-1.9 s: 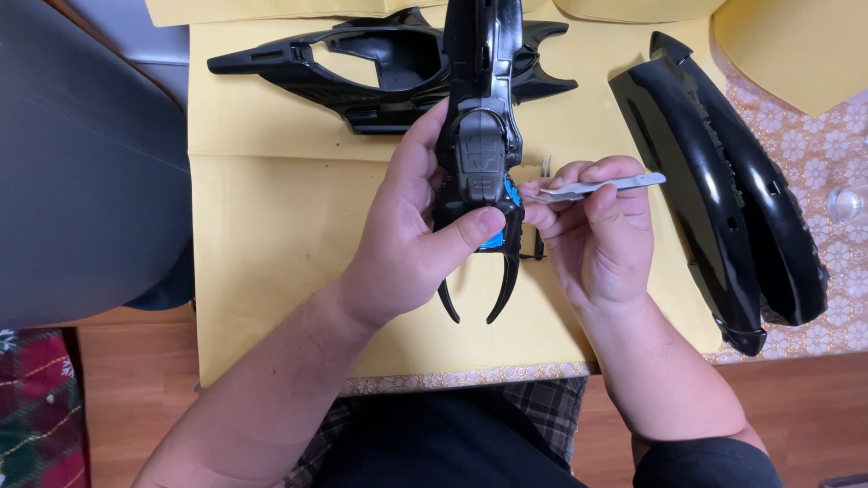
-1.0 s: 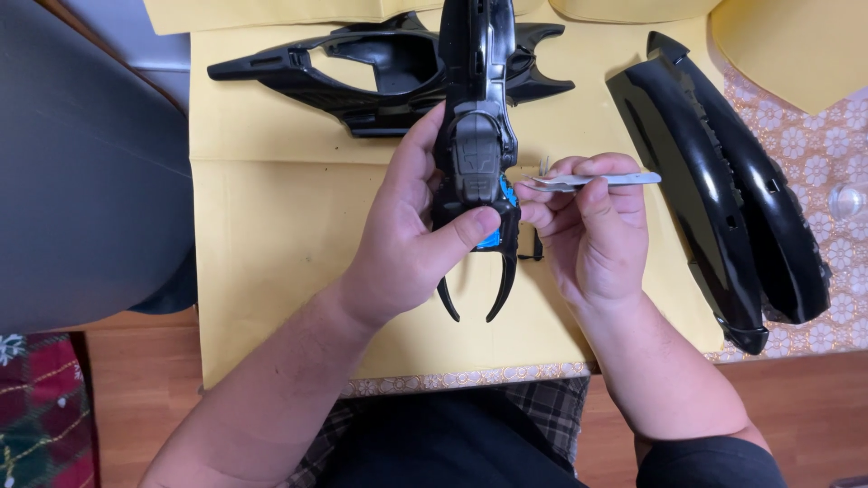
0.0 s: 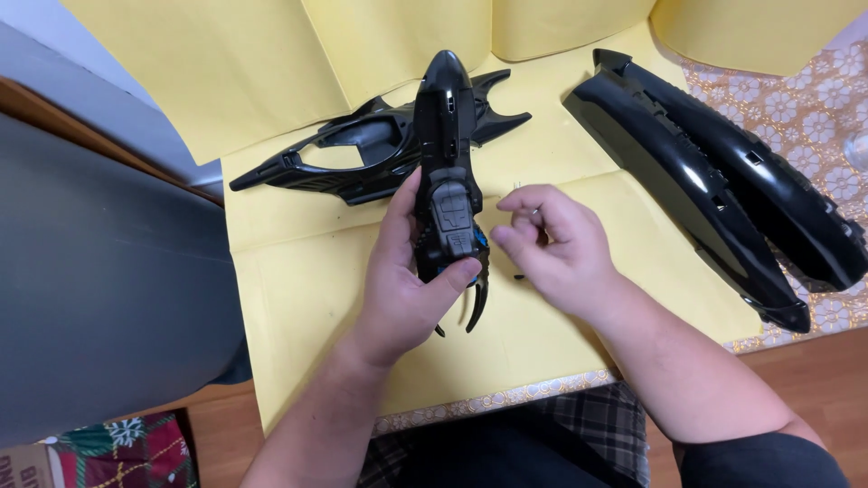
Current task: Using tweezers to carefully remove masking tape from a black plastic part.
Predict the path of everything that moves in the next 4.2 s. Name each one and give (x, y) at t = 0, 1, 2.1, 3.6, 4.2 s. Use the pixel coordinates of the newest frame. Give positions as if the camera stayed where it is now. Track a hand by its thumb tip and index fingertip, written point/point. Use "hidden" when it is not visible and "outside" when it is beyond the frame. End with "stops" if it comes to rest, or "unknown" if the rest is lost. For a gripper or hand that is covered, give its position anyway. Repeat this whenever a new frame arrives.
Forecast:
black pronged plastic part with blue tape: (448, 197) (485, 240) (425, 179) (22, 273) (23, 250)
curved-tip silver tweezers: (534, 214) hidden (502, 210) (419, 335) (419, 335)
left hand: (474, 263)/(423, 173) (448, 361)/(449, 218) (433, 233)/(397, 161) outside outside/(5, 195)
right hand: (501, 227)/(504, 209) (548, 256)/(554, 270) (516, 212)/(513, 200) (235, 353)/(227, 321) (245, 250)/(220, 183)

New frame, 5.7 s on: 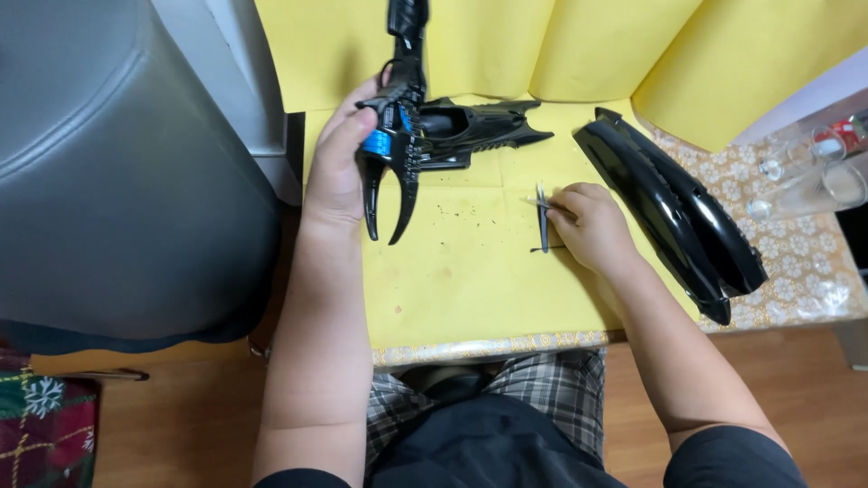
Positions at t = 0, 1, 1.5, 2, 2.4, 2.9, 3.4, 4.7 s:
black pronged plastic part with blue tape: (400, 106) (511, 147) (515, 152) (515, 150) (517, 150) (525, 155) (532, 159) (491, 145)
curved-tip silver tweezers: (553, 206) (555, 195) hidden hidden hidden hidden hidden (572, 156)
left hand: (374, 112)/(396, 70) (510, 192)/(498, 130) (528, 199)/(502, 144) (526, 196)/(503, 142) (530, 198)/(503, 143) (531, 210)/(512, 141) (538, 214)/(516, 148) (479, 158)/(497, 130)
right hand: (551, 211)/(550, 202) (550, 169)/(554, 158) (534, 179)/(526, 187) (532, 185)/(526, 187) (534, 186)/(529, 186) (537, 196)/(535, 200) (537, 205)/(540, 208) (577, 160)/(574, 156)

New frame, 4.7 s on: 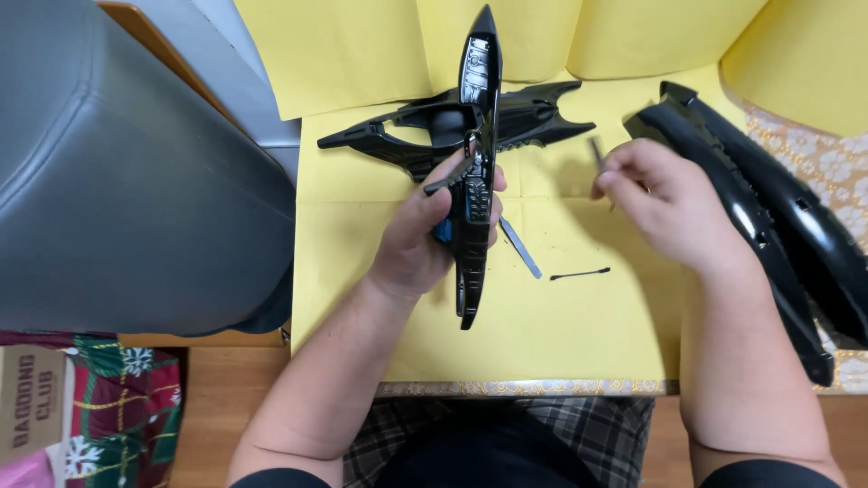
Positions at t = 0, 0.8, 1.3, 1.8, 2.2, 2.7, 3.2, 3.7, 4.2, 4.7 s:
black pronged plastic part with blue tape: (475, 169) (513, 217) (526, 247) (517, 250) stops
curved-tip silver tweezers: (601, 168) (642, 221) (649, 221) (613, 228) (609, 229) (611, 227) (606, 220) (606, 220) (601, 216) (599, 220)
left hand: (449, 194)/(491, 145) (496, 198)/(532, 202) (512, 219)/(558, 212) (513, 218)/(552, 218) stops
right hand: (607, 175)/(603, 169) (643, 231)/(641, 206) (639, 235)/(648, 214) (600, 237)/(611, 222) (589, 233)/(604, 219) (588, 231)/(608, 218) (587, 227)/(601, 212) (588, 227)/(605, 212) (586, 224)/(598, 208) (582, 228)/(593, 213)

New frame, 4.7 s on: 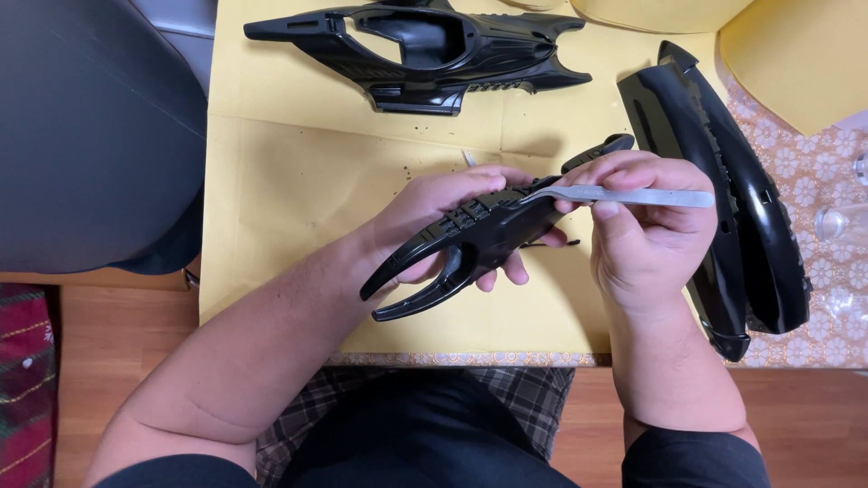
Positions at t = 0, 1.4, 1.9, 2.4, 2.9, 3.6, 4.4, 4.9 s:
black pronged plastic part with blue tape: (502, 217) (523, 228) (524, 227) (528, 226) stops
curved-tip silver tweezers: (620, 195) (611, 264) (601, 270) (594, 281) (583, 280) stops
left hand: (506, 177)/(544, 188) (517, 202)/(557, 199) (516, 205)/(559, 198) (515, 207)/(560, 198) (515, 206)/(562, 198) (513, 204)/(558, 196) stops
right hand: (600, 203)/(613, 186) (588, 265)/(605, 249) (581, 273)/(598, 257) (574, 284)/(591, 268) (565, 288)/(581, 269) stops

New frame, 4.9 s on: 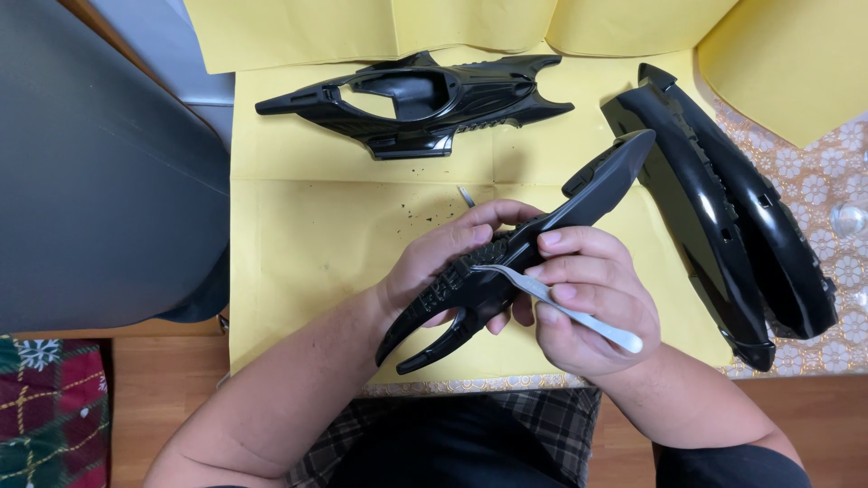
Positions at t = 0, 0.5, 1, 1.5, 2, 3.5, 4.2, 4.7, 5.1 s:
black pronged plastic part with blue tape: (514, 249) (513, 249) (503, 218) (493, 210) stops
curved-tip silver tweezers: (559, 302) (555, 301) (588, 312) (580, 310) (583, 307) (587, 304) (581, 310) (578, 313) (571, 315)
left hand: (493, 231)/(540, 221) (496, 232)/(537, 217) (471, 217)/(502, 171) (460, 214)/(487, 164) (458, 215)/(487, 165) (459, 218)/(486, 166) stops
right hand: (547, 306)/(560, 293) (541, 305)/(555, 293) (582, 321)/(590, 306) (578, 318)/(593, 305) (576, 316)/(591, 296) (583, 310)/(600, 294) (581, 312)/(595, 302) (575, 312)/(582, 302) (563, 315)/(569, 302)

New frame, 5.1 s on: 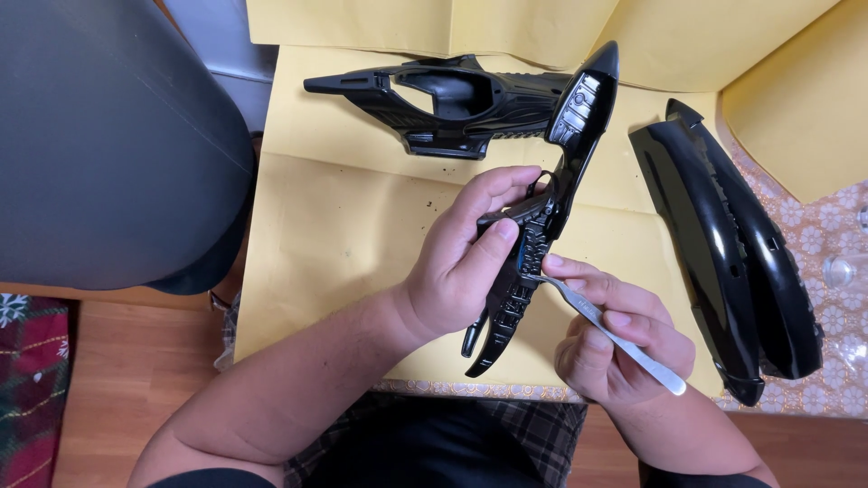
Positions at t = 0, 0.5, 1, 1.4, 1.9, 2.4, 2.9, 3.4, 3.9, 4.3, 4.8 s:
black pronged plastic part with blue tape: (540, 217) (537, 217) (538, 214) (528, 190) (524, 181) (527, 179) (525, 190) (530, 202) stops
curved-tip silver tweezers: (609, 329) (596, 327) (619, 316) (636, 291) (622, 262) (616, 260) (627, 268) (627, 299) (621, 302) (621, 302) (615, 307)
left hand: (508, 220)/(533, 171) (508, 217)/(531, 170) (511, 220)/(530, 169) (512, 219)/(506, 143) (510, 222)/(503, 140) (513, 228)/(506, 146) (506, 208)/(512, 145) (500, 219)/(523, 156) stops
right hand: (597, 329)/(612, 316) (580, 327)/(596, 313) (611, 320)/(627, 308) (638, 298)/(644, 282) (634, 265)/(623, 253) (624, 261)/(611, 254) (601, 268)/(628, 259) (599, 300)/(623, 290) (595, 299)/(619, 292) (597, 301)/(619, 293) (588, 302)/(613, 299)

